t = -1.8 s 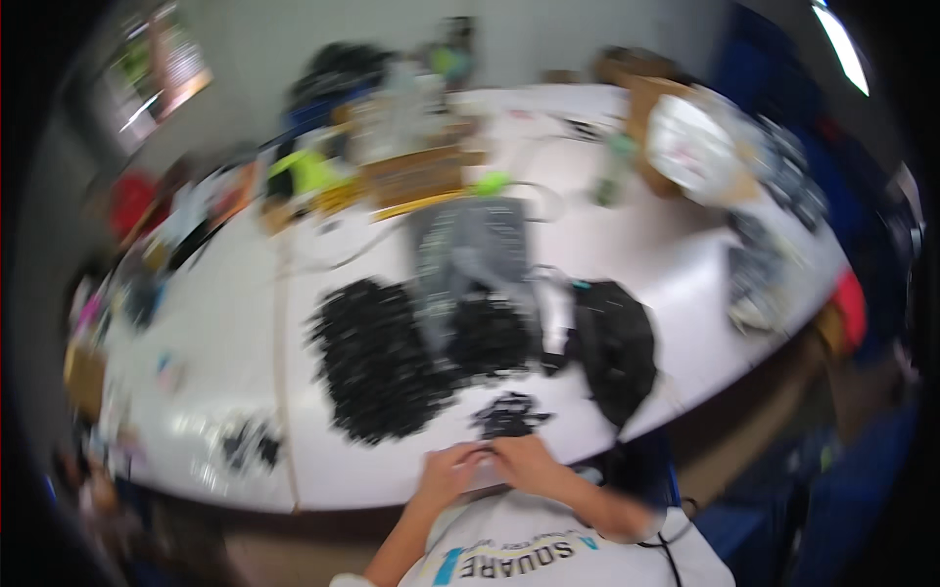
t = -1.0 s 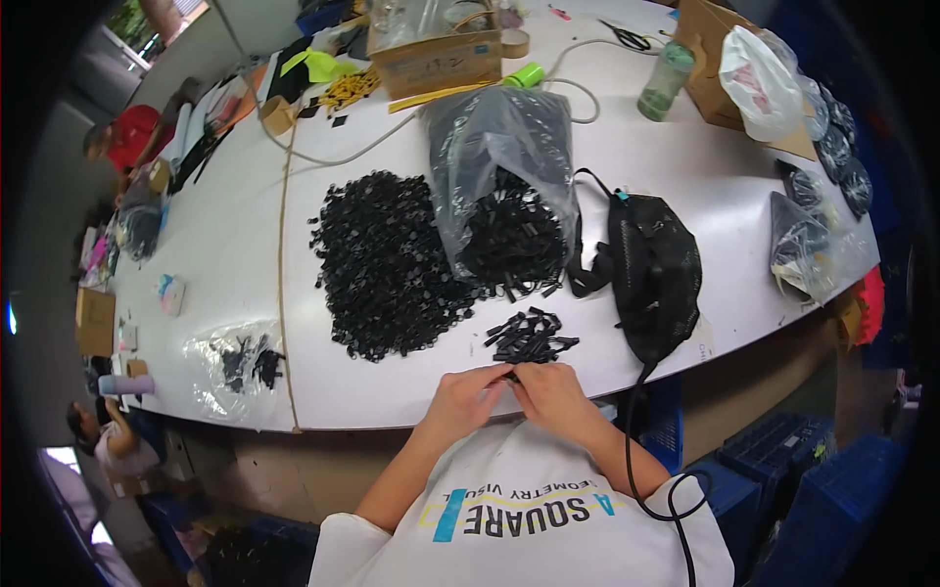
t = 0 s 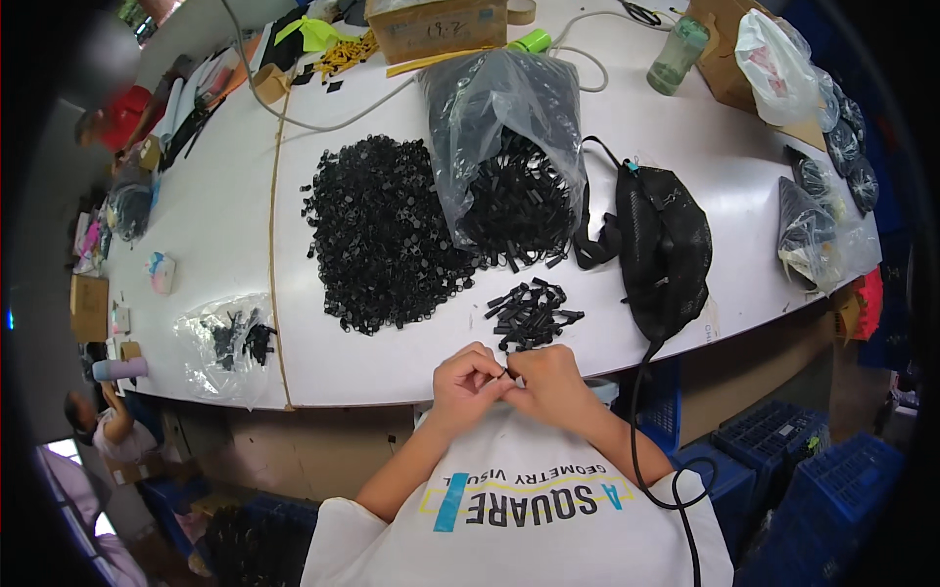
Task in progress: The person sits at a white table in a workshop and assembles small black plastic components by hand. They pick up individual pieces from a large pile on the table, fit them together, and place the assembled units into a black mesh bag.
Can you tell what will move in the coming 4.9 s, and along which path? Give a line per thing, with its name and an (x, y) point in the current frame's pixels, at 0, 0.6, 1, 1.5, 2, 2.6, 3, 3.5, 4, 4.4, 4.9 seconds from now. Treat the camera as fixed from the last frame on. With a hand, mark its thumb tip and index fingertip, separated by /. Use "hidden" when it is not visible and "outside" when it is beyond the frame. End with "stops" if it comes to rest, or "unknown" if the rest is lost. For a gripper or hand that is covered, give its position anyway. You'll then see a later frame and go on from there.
black zipper pull with plastic tab: (510, 373) (525, 379) (538, 320) hidden hidden hidden hidden hidden hidden hidden hidden
small black plastic tab: hidden hidden hidden (392, 336) (396, 345) (476, 370) (480, 373) (483, 383) (501, 379) (498, 387) (497, 368)
short black pull strap: hidden hidden hidden hidden hidden hidden (486, 376) (489, 384) (512, 387) (513, 392) (505, 372)
left hand: (505, 377)/(495, 375) (497, 376)/(482, 378) (410, 330)/(390, 332) (395, 338)/(384, 332) (396, 349)/(391, 351) (465, 373)/(459, 376) (472, 375)/(467, 381) (474, 376)/(483, 394) (492, 372)/(502, 363) (491, 378)/(498, 371) (480, 375)/(488, 365)
right hand: (506, 385)/(517, 378) (526, 385)/(540, 381) (547, 342)/(535, 320) (519, 430)/(487, 418) (529, 396)/(531, 394) (492, 382)/(493, 377) (494, 382)/(491, 372) (497, 399)/(489, 376) (500, 394)/(514, 388) (497, 402)/(504, 392) (502, 377)/(512, 376)

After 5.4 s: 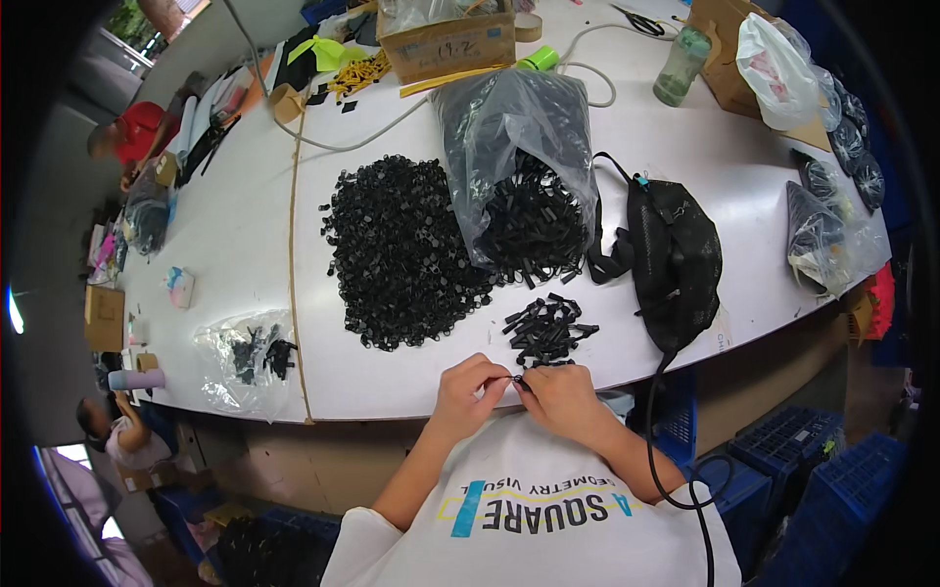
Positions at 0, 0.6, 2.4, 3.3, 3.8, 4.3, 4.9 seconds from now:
small black plastic tab: hidden hidden (429, 339) (489, 370) (496, 364) (498, 373) (506, 380)
short black pull strap: hidden hidden (556, 231) (505, 394) (513, 390) (505, 374) (512, 381)
left hand: (509, 389)/(509, 378) (509, 367)/(507, 370) (435, 337)/(428, 338) (483, 372)/(478, 372) (488, 367)/(484, 371) (490, 372)/(485, 378) (500, 374)/(502, 385)
right hand: (519, 395)/(534, 392) (512, 393)/(528, 395) (547, 242)/(552, 243) (502, 400)/(517, 389) (514, 397)/(519, 389) (513, 383)/(511, 370) (513, 388)/(514, 377)

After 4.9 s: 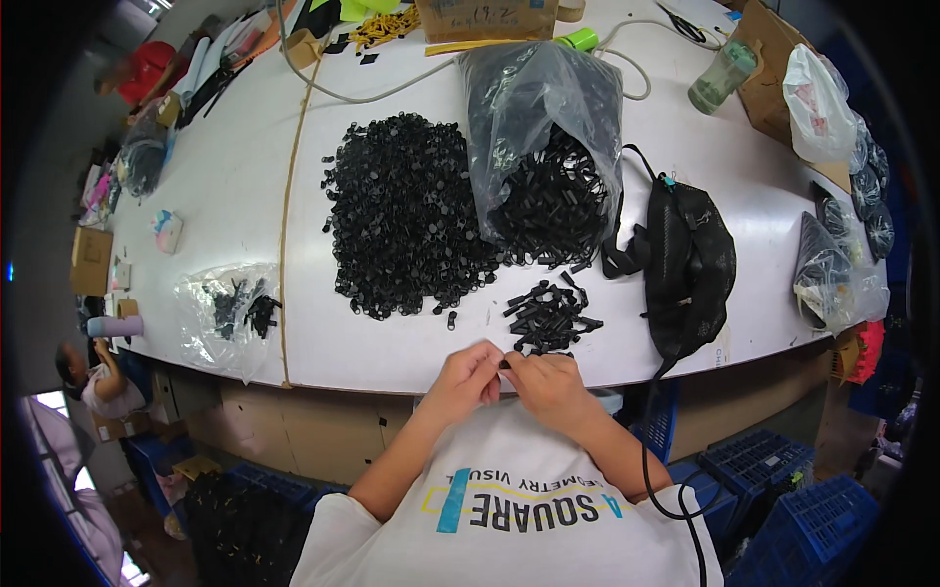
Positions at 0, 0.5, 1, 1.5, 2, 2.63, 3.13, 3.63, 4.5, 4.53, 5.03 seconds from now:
small black plastic tab: (502, 365) (489, 374) (493, 364) (501, 379) (517, 367) (520, 363) (521, 362) (538, 365) hidden hidden hidden
short black pull strap: (508, 367) (493, 378) (495, 372) (506, 384) (523, 372) (524, 373) (526, 369) (548, 368) hidden hidden hidden
left hand: (497, 358)/(497, 369) (484, 360)/(485, 358) (484, 357)/(488, 357) (490, 381)/(498, 371) (508, 372)/(507, 366) (516, 355)/(512, 351) (520, 361)/(514, 362) (508, 350)/(504, 343) (520, 332)/(514, 306) (501, 328)/(488, 308) (454, 327)/(445, 318)
right hand: (508, 375)/(511, 363) (502, 395)/(512, 383) (493, 391)/(507, 382) (513, 392)/(517, 385) (520, 382)/(533, 384) (520, 381)/(533, 385) (529, 377)/(539, 380) (539, 372)/(551, 364) (578, 300)/(582, 276) (582, 293)/(586, 271) (596, 253)/(603, 248)

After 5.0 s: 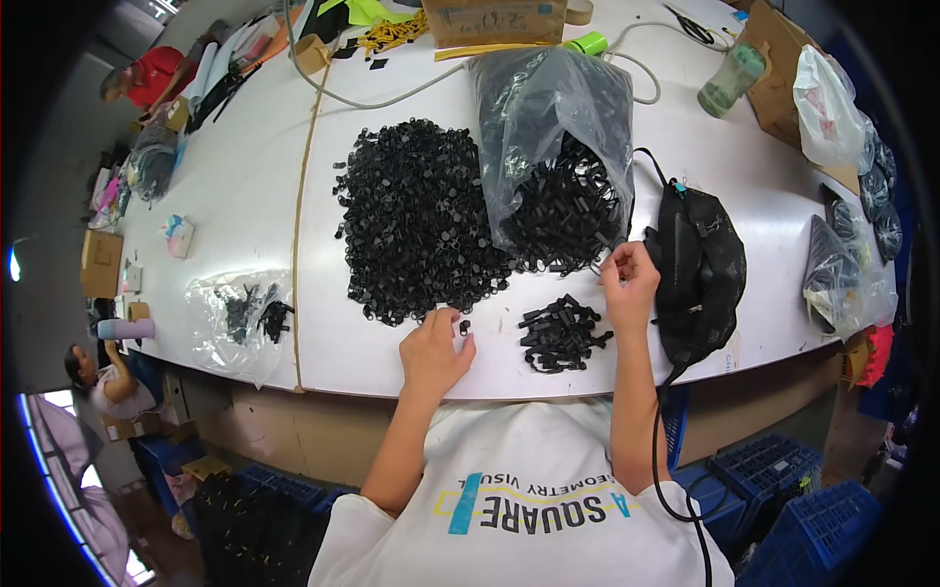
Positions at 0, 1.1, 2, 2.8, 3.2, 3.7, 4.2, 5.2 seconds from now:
small black plastic tab: (464, 327) (479, 333) (511, 382) hidden hidden (520, 387) hidden hidden
short black pull strap: (607, 245) (603, 260) (520, 383) hidden hidden (529, 393) hidden hidden
left hand: (465, 333)/(456, 324) (476, 339)/(471, 335) (501, 385)/(507, 378) (528, 352)/(530, 376) (515, 350)/(515, 348) (469, 323)/(480, 312) (736, 433)/(739, 427) (704, 555)/(726, 538)
right hand: (606, 259)/(613, 254) (595, 270)/(596, 273) (525, 385)/(523, 383) (532, 363)/(536, 357) (522, 376)/(530, 373) (519, 396)/(526, 385) (537, 393)/(529, 377) (551, 367)/(552, 361)

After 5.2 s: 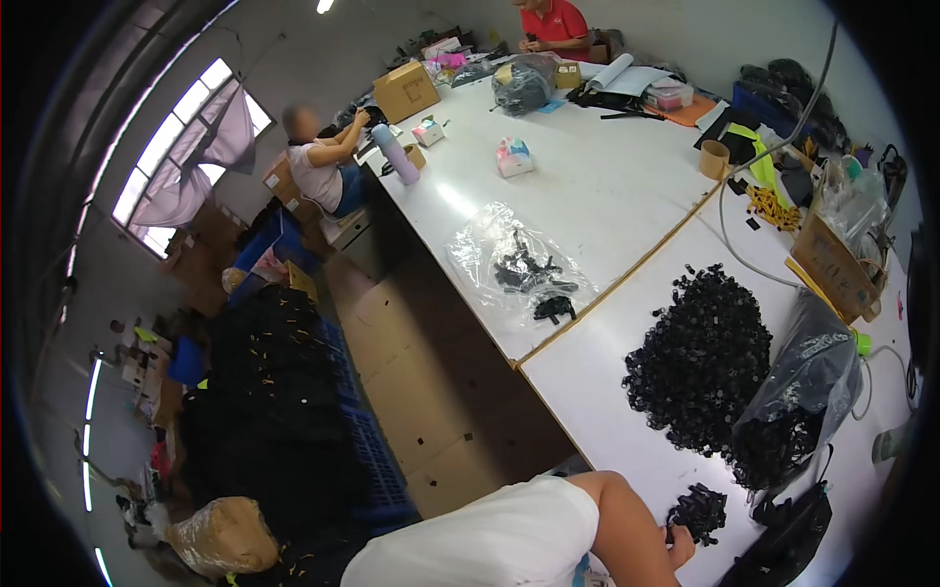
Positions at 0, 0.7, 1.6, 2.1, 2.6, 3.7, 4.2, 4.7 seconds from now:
small black plastic tab: hidden hidden (652, 531) (649, 536) hidden (663, 529) (665, 524) (667, 519)
short black pull strap: hidden hidden (652, 540) (649, 546) hidden (664, 538) (665, 532) (667, 528)
right hand: (663, 528)/(666, 525) (661, 523)/(670, 522) (644, 530)/(652, 533) (642, 534)/(649, 539) (649, 536)/(658, 529) (657, 531)/(661, 533) (658, 523)/(664, 523) (661, 517)/(665, 526)

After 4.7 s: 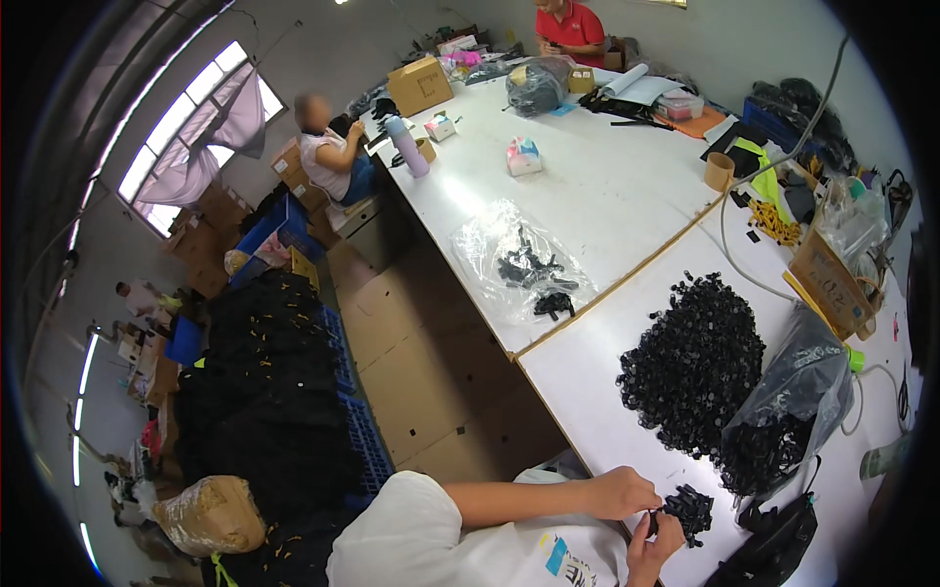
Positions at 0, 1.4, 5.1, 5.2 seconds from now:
left hand: (645, 509)/(650, 505) (667, 511)/(666, 507) (643, 495)/(636, 490) (642, 495)/(636, 489)

